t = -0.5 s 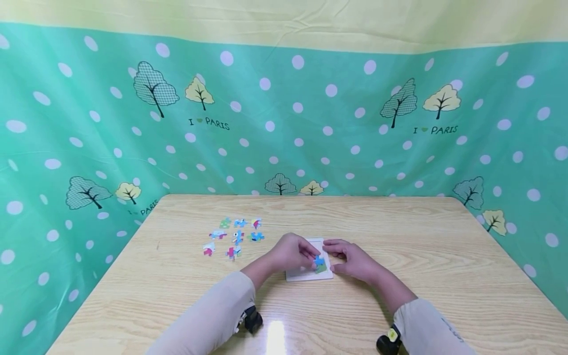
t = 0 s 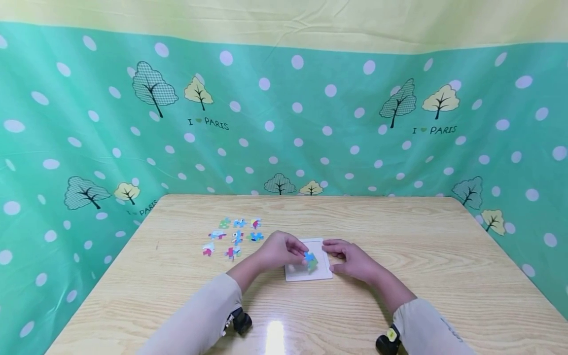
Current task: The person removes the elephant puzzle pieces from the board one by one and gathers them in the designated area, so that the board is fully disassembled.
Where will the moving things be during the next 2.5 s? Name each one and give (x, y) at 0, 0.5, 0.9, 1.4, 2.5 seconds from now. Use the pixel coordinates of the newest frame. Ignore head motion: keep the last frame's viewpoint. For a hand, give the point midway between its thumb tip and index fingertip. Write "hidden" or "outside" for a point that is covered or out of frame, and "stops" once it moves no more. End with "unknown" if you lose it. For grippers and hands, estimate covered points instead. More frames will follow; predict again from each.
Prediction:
blue and green puzzle piece: (311, 261) (303, 259) (296, 255) (284, 253) (257, 252)
left hand: (304, 261) (296, 259) (289, 256) (276, 254) (248, 254)

